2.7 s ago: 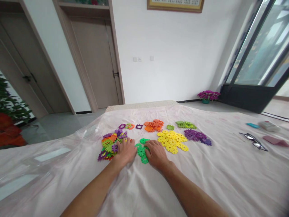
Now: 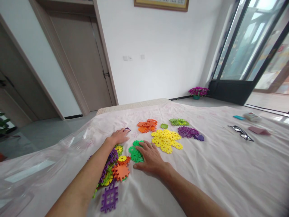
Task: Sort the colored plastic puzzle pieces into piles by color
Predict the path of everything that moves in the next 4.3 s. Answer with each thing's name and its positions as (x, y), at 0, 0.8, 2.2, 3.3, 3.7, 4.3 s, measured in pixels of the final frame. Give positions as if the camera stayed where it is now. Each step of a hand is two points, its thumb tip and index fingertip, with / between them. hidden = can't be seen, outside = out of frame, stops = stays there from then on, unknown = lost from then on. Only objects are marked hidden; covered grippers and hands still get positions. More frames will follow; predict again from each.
heap of mixed-color puzzle pieces: (110, 171) (99, 182) (102, 180) stops
bunch of green round pieces: (137, 151) (136, 149) (134, 145) stops
small orange lattice piece: hidden (130, 167) (130, 167) (126, 169) (132, 158) (149, 130)
right hand: (134, 168)/(135, 148) (133, 156)/(134, 147) (163, 127)/(164, 125) (131, 168)/(127, 161) (134, 155)/(136, 161) (143, 142)/(144, 139)

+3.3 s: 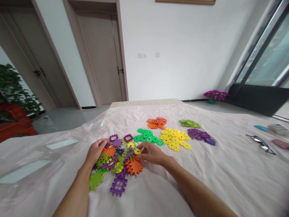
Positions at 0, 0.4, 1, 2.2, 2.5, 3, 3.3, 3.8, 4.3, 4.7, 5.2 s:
small orange lattice piece: (136, 157) (142, 148) (159, 126) hidden hidden hidden hidden hidden hidden hidden hidden
solid orange square piece: (134, 167) (134, 167) (134, 167) (153, 127) (158, 125) stops
yellow round gear piece: (138, 151) (138, 151) (138, 151) (138, 151) (138, 151) (143, 143) (143, 144) (146, 143) (176, 132) hidden hidden
orange square frame piece: hidden hidden hidden (133, 157) (133, 157) (133, 157) (133, 157) (133, 157) (133, 157) (133, 157) (139, 155)
right hand: (140, 156)/(138, 150) (144, 146)/(145, 152) (153, 136)/(154, 133) (153, 134)/(155, 137) (157, 137)/(155, 135) (142, 149)/(143, 148) (142, 149)/(143, 148) (144, 141)/(145, 146) (175, 129)/(173, 130) (141, 149)/(140, 147) (140, 150)/(143, 154)

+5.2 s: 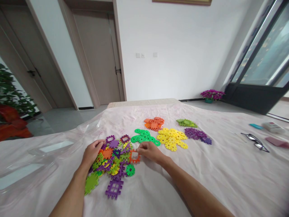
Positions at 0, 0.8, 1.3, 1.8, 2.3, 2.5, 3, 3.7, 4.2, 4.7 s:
orange square frame piece: (135, 157) (153, 126) hidden hidden hidden hidden hidden hidden hidden hidden
purple lattice piece: hidden (125, 151) (126, 152) (127, 154) (145, 133) (170, 125) (189, 130) hidden hidden hidden
right hand: (137, 151)/(139, 155) (140, 150)/(137, 148) (131, 156)/(125, 150) (131, 155)/(127, 153) (148, 137)/(147, 134) (172, 127)/(172, 125) (191, 129)/(189, 124) (135, 149)/(129, 146) (133, 151)/(131, 146) (136, 144)/(135, 145)

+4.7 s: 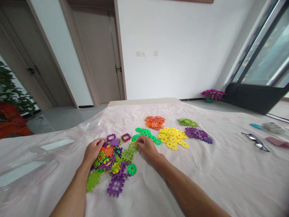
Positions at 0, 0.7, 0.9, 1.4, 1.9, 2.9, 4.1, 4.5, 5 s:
lime lattice square piece: (133, 147) (133, 147) (133, 147) (137, 140) (179, 119) (181, 121) hidden hidden hidden
lime perforated square piece: (127, 156) (127, 156) (127, 156) (127, 156) (127, 156) (127, 154) hidden (181, 121) (181, 121)
left hand: (104, 141)/(106, 139) (104, 141)/(106, 140) (104, 141)/(106, 140) (104, 141)/(106, 139) (104, 141)/(106, 140) (104, 140)/(106, 139) (104, 141)/(106, 140) (104, 141)/(106, 140) (110, 141)/(112, 140)
right hand: (137, 143)/(137, 143) (154, 132)/(152, 133) (137, 149)/(135, 144) (142, 139)/(142, 143) (176, 123)/(177, 125) (130, 159)/(126, 149) unknown

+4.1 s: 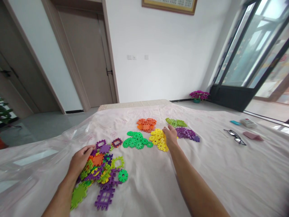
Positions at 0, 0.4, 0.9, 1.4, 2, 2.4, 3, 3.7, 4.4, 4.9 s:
heap of mixed-color puzzle pieces: (101, 172) (101, 172) (105, 172) (107, 172) stops
dark purple square frame piece: (117, 143) (117, 143) (117, 143) (117, 143) (116, 140) (142, 127) (192, 130) hidden hidden hidden
orange square piece with round hole: hidden hidden hidden hidden hidden (119, 141) (119, 141) (119, 141) (119, 141) (129, 132)
left hand: (93, 148)/(95, 147) (93, 148)/(95, 146) (99, 148)/(102, 146) (97, 145)/(100, 143) (99, 146)/(102, 145) stops

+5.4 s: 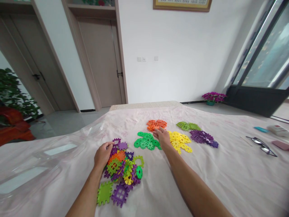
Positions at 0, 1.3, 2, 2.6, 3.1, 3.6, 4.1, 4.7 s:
lime window square piece: (128, 165) (132, 151) (160, 130) (182, 126) hidden hidden hidden hidden
lime square piece with round hole: (139, 161) (139, 161) (139, 161) (139, 161) (137, 160) (142, 160) (141, 154) (173, 125)
right hand: (155, 128)/(156, 128) (137, 152)/(134, 148) (163, 130)/(166, 133) (155, 136)/(155, 133) (141, 163)/(138, 157) (145, 152)/(138, 148) (143, 152)/(141, 148) (172, 130)/(174, 128)

